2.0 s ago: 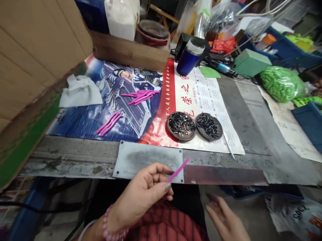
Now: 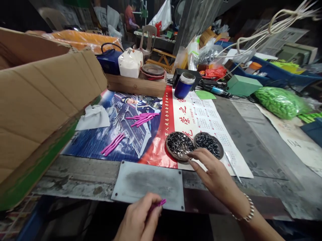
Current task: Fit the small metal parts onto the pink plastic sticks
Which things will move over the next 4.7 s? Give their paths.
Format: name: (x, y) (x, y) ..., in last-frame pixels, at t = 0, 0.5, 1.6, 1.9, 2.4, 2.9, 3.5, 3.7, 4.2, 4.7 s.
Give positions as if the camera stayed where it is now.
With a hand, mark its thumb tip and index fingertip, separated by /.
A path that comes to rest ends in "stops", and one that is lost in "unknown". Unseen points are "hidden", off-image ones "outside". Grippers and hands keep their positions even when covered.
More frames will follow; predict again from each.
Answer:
pink plastic stick: (158, 204) (158, 203) (159, 203) (160, 202) (159, 202) (163, 207) (169, 228) (168, 230) (170, 227) (170, 224)
left hand: (159, 205)/(163, 210) (158, 204)/(163, 209) (158, 204)/(163, 209) (158, 203)/(164, 208) (158, 204)/(164, 208) (160, 210)/(166, 213) (166, 229)/(172, 234) (164, 230)/(170, 238) (166, 229)/(171, 232) (164, 225)/(174, 220)
right hand: (190, 160)/(187, 157) (200, 146)/(197, 146) (192, 157)/(189, 156) (191, 156)/(190, 157) (190, 158)/(191, 161) (188, 165)/(189, 167) (173, 222)/(179, 231) (173, 228)/(170, 237) (175, 223)/(180, 234) (173, 216)/(184, 229)

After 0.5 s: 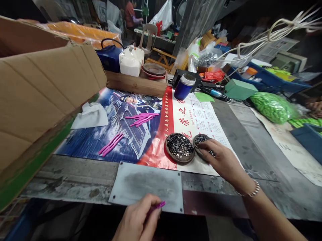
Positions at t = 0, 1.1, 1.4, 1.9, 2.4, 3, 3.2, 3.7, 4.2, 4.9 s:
pink plastic stick: (158, 206) (159, 206) (159, 205) (159, 205) (163, 210) (169, 233) (168, 234) (170, 231) (170, 227) (168, 215)
left hand: (158, 207)/(162, 212) (158, 207)/(162, 212) (158, 206)/(163, 211) (157, 207)/(163, 211) (160, 213)/(166, 216) (166, 233)/(172, 238) (164, 235)/outside (167, 234)/(172, 236) (164, 229)/(174, 224) (159, 220)/(171, 219)
right hand: (200, 148)/(197, 148) (191, 159)/(188, 158) (190, 157)/(190, 159) (190, 160)/(190, 163) (189, 167)/(190, 169) (174, 227)/(180, 235) (174, 233)/outside (176, 227)/(181, 239) (174, 220)/(185, 233) (178, 191)/(183, 199)

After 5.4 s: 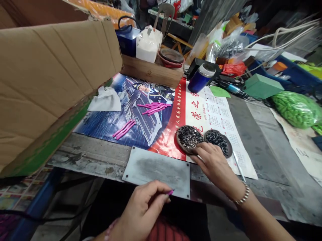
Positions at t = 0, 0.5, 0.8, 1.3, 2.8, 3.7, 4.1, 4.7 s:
pink plastic stick: (171, 193) (170, 183) (170, 183) (172, 182) hidden (172, 192) (173, 195) (173, 200)
small metal part: hidden (174, 182) (174, 181) (180, 185) hidden (174, 195) hidden hidden
left hand: (166, 194)/(173, 197) (169, 186)/(170, 184) (170, 186)/(171, 185) (174, 183)/(175, 184) (170, 201)/(177, 212) (164, 197)/(176, 197) (167, 201)/(175, 209) (165, 206)/(173, 209)
right hand: (192, 153)/(192, 155) (177, 187)/(177, 193) (179, 184)/(176, 186) (180, 187)/(180, 184) (178, 190)/(174, 199) (173, 194)/(168, 192) (175, 196)/(168, 204) (174, 202)/(169, 218)

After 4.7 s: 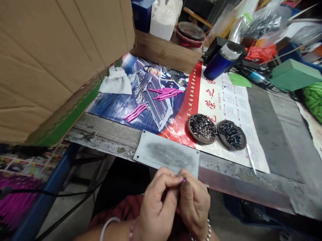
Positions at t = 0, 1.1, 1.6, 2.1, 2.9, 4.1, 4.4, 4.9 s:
small metal part: hidden (185, 181) (186, 180) (184, 184) hidden hidden hidden (182, 187)
left hand: (175, 185)/(184, 187) (173, 185)/(185, 185) (174, 184)/(185, 184) (173, 186)/(182, 189) (173, 188)/(179, 195) (173, 182)/(180, 185) (174, 186)/(180, 192) (174, 188)/(182, 190)
right hand: (185, 182)/(178, 195) (184, 179)/(180, 185) (183, 181)/(181, 184) (181, 185)/(178, 184) (183, 181)/(176, 189) (181, 180)/(178, 181) (183, 179)/(177, 189) (183, 186)/(175, 192)

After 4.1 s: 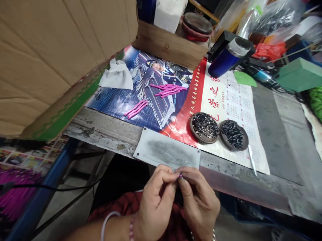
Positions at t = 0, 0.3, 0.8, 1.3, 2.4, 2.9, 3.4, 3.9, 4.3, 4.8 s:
pink plastic stick: (180, 175) (181, 178) (181, 184) (186, 182) (190, 181) (188, 180) (191, 186) (185, 180) (188, 184) (190, 181)
small metal part: hidden hidden (183, 186) hidden hidden (190, 183) (193, 187) (187, 183) hidden hidden
left hand: (173, 181)/(181, 184) (174, 185)/(180, 191) (174, 187)/(182, 189) (177, 187)/(187, 189) (182, 186)/(190, 189) (181, 184)/(190, 185) (183, 188)/(193, 191) (177, 186)/(187, 188) (180, 188)/(187, 195) (183, 190)/(190, 199)
right hand: (181, 178)/(179, 180) (183, 178)/(177, 187) (184, 186)/(175, 191) (186, 183)/(183, 196) (197, 183)/(189, 198) (190, 185)/(187, 181) (192, 187)/(187, 188) (185, 184)/(186, 187) (188, 186)/(187, 192) (196, 183)/(187, 190)

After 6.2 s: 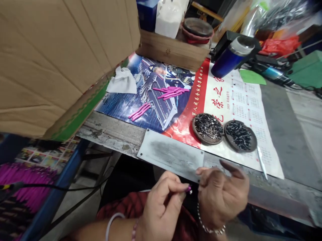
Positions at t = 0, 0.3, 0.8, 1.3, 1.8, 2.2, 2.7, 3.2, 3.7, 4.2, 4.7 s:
pink plastic stick: (188, 189) (186, 187) (183, 183) (181, 177) (179, 172) (178, 168) (184, 171) (183, 175) (182, 177) (182, 179) (184, 181)
small metal part: (191, 191) (188, 189) (185, 186) hidden hidden hidden hidden hidden hidden hidden hidden
left hand: (182, 189)/(187, 194) (178, 185)/(184, 190) (176, 185)/(183, 188) (149, 154)/(159, 158) (161, 159)/(166, 164) (175, 168)/(179, 170) (177, 178)/(184, 174) (177, 181)/(183, 177) (178, 181)/(183, 183) (176, 184)/(183, 180) (177, 184)/(183, 185)
right hand: (200, 180)/(204, 177) (188, 177)/(186, 172) (183, 175)/(189, 161) (205, 177)/(203, 172) (204, 184)/(199, 183) (184, 179)/(182, 180) (184, 170)/(182, 179) (183, 174)/(187, 175) (185, 177)/(184, 184) (197, 171)/(190, 176) (189, 175)/(191, 186)

